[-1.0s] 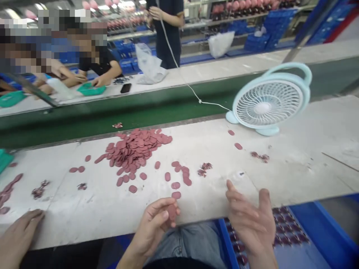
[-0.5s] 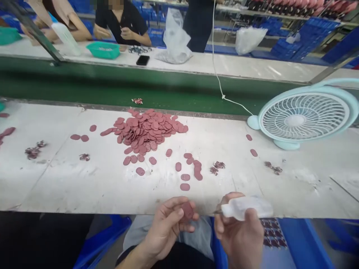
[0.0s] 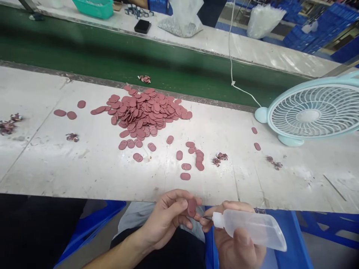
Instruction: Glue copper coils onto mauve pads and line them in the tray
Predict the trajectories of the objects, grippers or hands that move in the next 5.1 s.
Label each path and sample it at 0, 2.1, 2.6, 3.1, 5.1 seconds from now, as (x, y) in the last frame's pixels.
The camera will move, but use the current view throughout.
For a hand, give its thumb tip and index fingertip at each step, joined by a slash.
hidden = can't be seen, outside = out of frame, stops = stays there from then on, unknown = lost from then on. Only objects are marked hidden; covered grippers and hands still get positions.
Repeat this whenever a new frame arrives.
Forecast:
clear plastic glue bottle: (250, 228) (254, 242) (255, 242) (259, 238) hidden
mauve oval pad: (191, 207) (195, 210) (196, 210) (195, 210) (160, 174)
left hand: (189, 202)/(193, 196) (193, 214)/(198, 201) (193, 214)/(199, 200) (193, 212)/(199, 200) (158, 176)/(162, 165)
right hand: (240, 226)/(230, 205) (232, 232)/(228, 211) (236, 228)/(230, 209) (252, 222)/(237, 207) unknown

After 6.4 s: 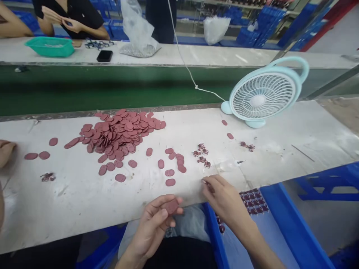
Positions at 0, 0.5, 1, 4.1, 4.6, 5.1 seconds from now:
mauve oval pad: (171, 206) (190, 212) (195, 211) (224, 246) (224, 245) (223, 238)
copper coil: (206, 184) (197, 212) (199, 210) (225, 245) (224, 245) (224, 237)
left hand: (169, 208)/(172, 197) (187, 217)/(188, 202) (192, 216)/(192, 216) unknown
right hand: (205, 187)/(201, 184) (196, 216)/(194, 209) (199, 214)/(197, 208) (221, 247)/(221, 247) (222, 245)/(222, 248) (248, 223)/(241, 225)

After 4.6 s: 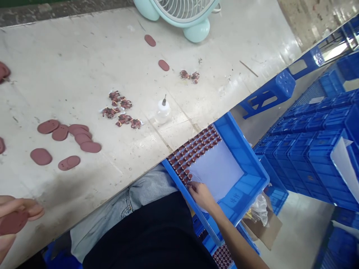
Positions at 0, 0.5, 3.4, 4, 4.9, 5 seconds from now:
clear plastic glue bottle: (163, 111) (163, 111) hidden hidden (171, 109) (171, 109)
mauve oval pad: hidden hidden (13, 256) (11, 248) (9, 263) (17, 259)
copper coil: (136, 123) (136, 123) (136, 123) (136, 123) (95, 215) (97, 213)
right hand: (186, 186)/(187, 186) (196, 169)/(192, 172) unknown

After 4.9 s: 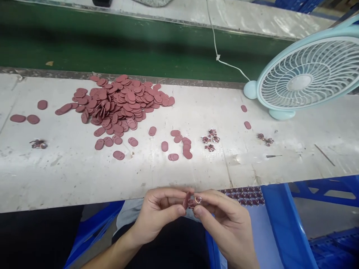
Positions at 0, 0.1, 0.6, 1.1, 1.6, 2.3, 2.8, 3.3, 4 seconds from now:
mauve oval pad: (187, 201) (187, 201) (191, 201) (192, 201) (194, 199) (239, 224) (219, 218) (220, 219) hidden
mauve oval pad: (173, 157) (173, 157) (173, 157) (173, 157) (173, 157) (171, 166) (169, 175) (169, 172) (194, 198)
copper coil: (195, 202) (195, 201) (197, 199) (201, 199) (204, 198) (243, 222) (221, 216) (222, 217) hidden
left hand: (185, 208)/(186, 195) (186, 210)/(186, 196) (189, 206)/(188, 210) (192, 206)/(191, 211) (196, 206)/(196, 208) (180, 161)/(178, 160) (181, 181)/(182, 176) (174, 169)/(175, 161) (194, 201)/(199, 190)
right hand: (196, 208)/(194, 199) (196, 209)/(193, 199) (198, 207)/(195, 200) (201, 206)/(201, 201) (205, 205)/(207, 201) (246, 226)/(246, 221) (223, 217)/(224, 214) (223, 215)/(224, 215) (275, 154)/(263, 153)

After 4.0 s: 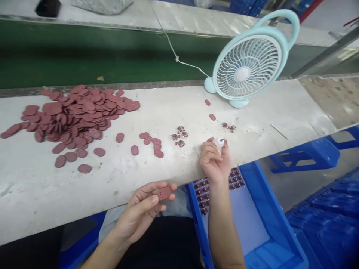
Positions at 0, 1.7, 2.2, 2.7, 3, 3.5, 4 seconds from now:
clear plastic glue bottle: (219, 145) hidden (218, 154) (217, 146) stops
mauve oval pad: (163, 194) (167, 194) (160, 192) (144, 189) (138, 191) (143, 193) (152, 195)
copper coil: (181, 143) (181, 143) (181, 143) (182, 143) (186, 148) (169, 188) (163, 191)
left hand: (160, 195)/(165, 184) (165, 198)/(169, 186) (159, 194)/(163, 183) (140, 190)/(146, 180) (134, 192)/(141, 183) (140, 197)/(144, 184) (151, 201)/(149, 198)

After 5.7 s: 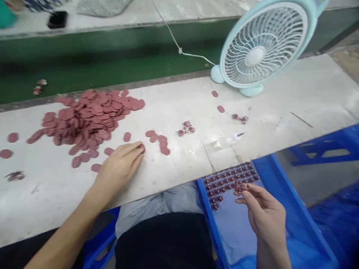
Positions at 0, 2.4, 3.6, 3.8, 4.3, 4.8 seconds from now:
mauve oval pad: (238, 187) (223, 201) hidden hidden hidden hidden
mauve oval pad: (141, 148) hidden hidden hidden (129, 178) (126, 175)
copper coil: (242, 187) (224, 200) hidden hidden hidden hidden
copper coil: (40, 87) hidden hidden (140, 80) (178, 118) (178, 118)
right hand: (241, 192)/(243, 185) (223, 199)/(224, 198) unknown

